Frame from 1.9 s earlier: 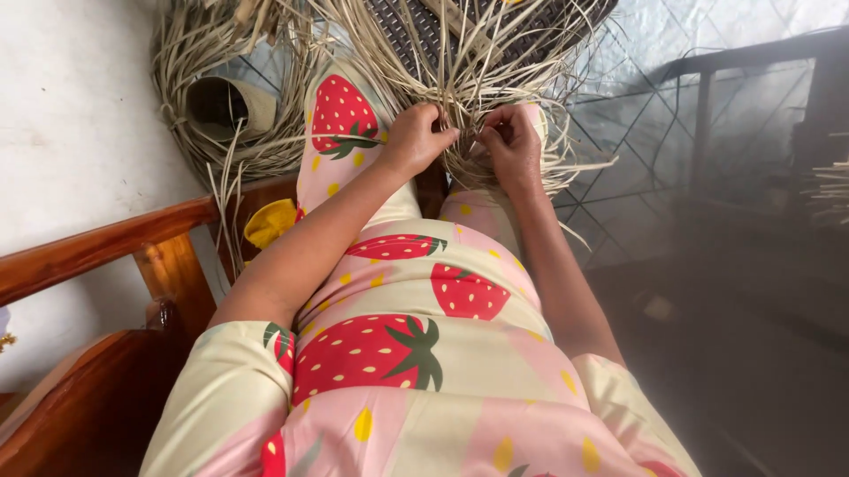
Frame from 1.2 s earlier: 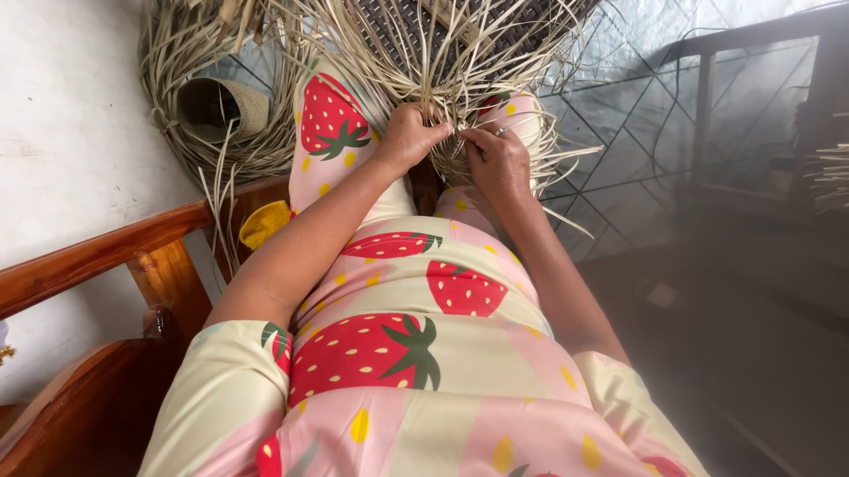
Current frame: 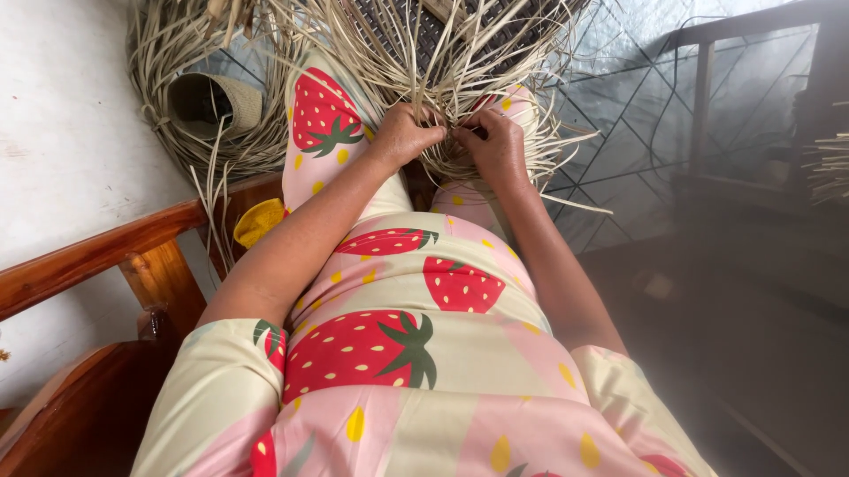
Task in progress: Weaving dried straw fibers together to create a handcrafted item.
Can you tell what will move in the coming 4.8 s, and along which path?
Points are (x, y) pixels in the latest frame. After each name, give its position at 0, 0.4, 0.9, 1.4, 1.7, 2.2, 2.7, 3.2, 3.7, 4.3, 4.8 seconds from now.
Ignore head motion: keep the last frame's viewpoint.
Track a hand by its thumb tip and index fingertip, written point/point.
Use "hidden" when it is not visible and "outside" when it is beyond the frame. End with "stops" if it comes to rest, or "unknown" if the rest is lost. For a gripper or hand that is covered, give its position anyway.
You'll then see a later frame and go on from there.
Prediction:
left hand: (447, 128)/(445, 126) (446, 134)/(446, 129) (436, 150)/(447, 124) (432, 142)/(436, 119) (431, 136)/(427, 102) (432, 137)/(421, 141) (429, 140)/(418, 144) (429, 139)/(422, 143) (432, 135)/(432, 144) (433, 139)/(436, 141) (415, 124)/(431, 128)
right hand: (454, 134)/(461, 128) (458, 139)/(467, 132) (451, 115)/(449, 96) (460, 124)/(450, 112) (467, 125)/(454, 115) (465, 123)/(458, 120) (463, 135)/(455, 131) (451, 137)/(447, 133) (451, 133)/(454, 127) (438, 129)/(442, 118) (441, 129)/(447, 120)

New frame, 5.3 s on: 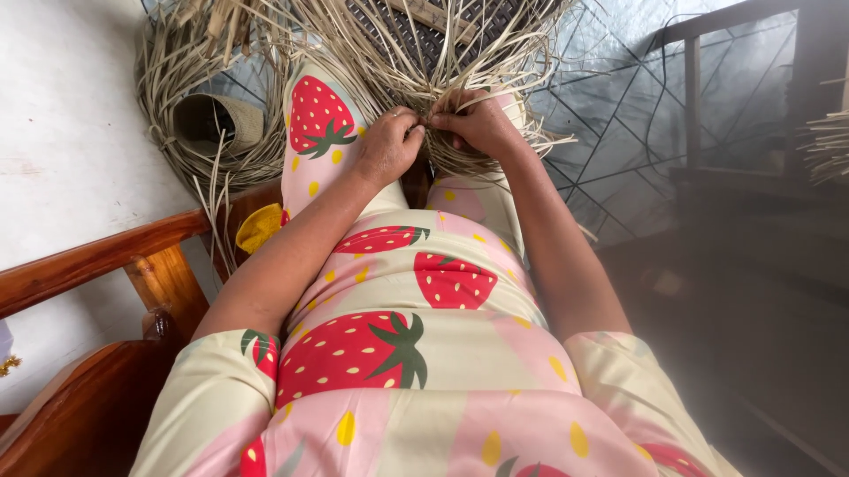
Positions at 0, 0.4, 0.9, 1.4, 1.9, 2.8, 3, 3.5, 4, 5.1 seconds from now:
partly woven straw piece with loose strands: (430, 107) (430, 108) (440, 117) (436, 110) (441, 111) (439, 121) (438, 119) (437, 120) (438, 121) (445, 125)
left hand: (418, 125)/(419, 123) (425, 127)/(424, 129) (437, 158)/(436, 162) (418, 129)/(419, 132) (431, 121)/(426, 132) (426, 149)/(415, 150) (421, 139)/(416, 143) (431, 153)/(430, 144) (432, 150)/(435, 146) (429, 155)/(432, 152)
right hand: (434, 125)/(438, 118) (431, 123)/(435, 118) (455, 30)/(467, 43) (462, 97)/(468, 108) (455, 132)/(460, 128) (470, 137)/(471, 129) (452, 161)/(446, 149) (428, 134)/(431, 123) (445, 131)/(446, 128) (444, 162)/(450, 152)

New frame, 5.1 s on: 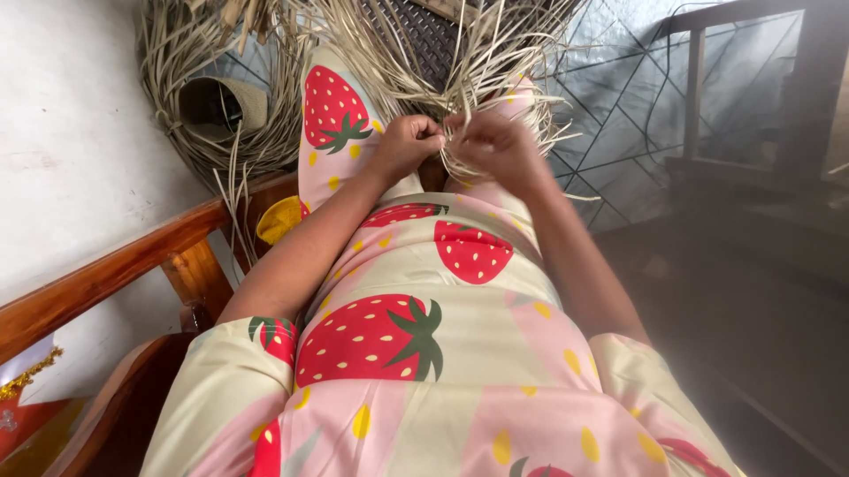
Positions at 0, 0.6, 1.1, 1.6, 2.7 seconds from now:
right hand: (456, 152)/(463, 142) (476, 128)/(472, 115) (447, 161)/(450, 154) (464, 132)/(464, 137) (458, 129)/(465, 119)

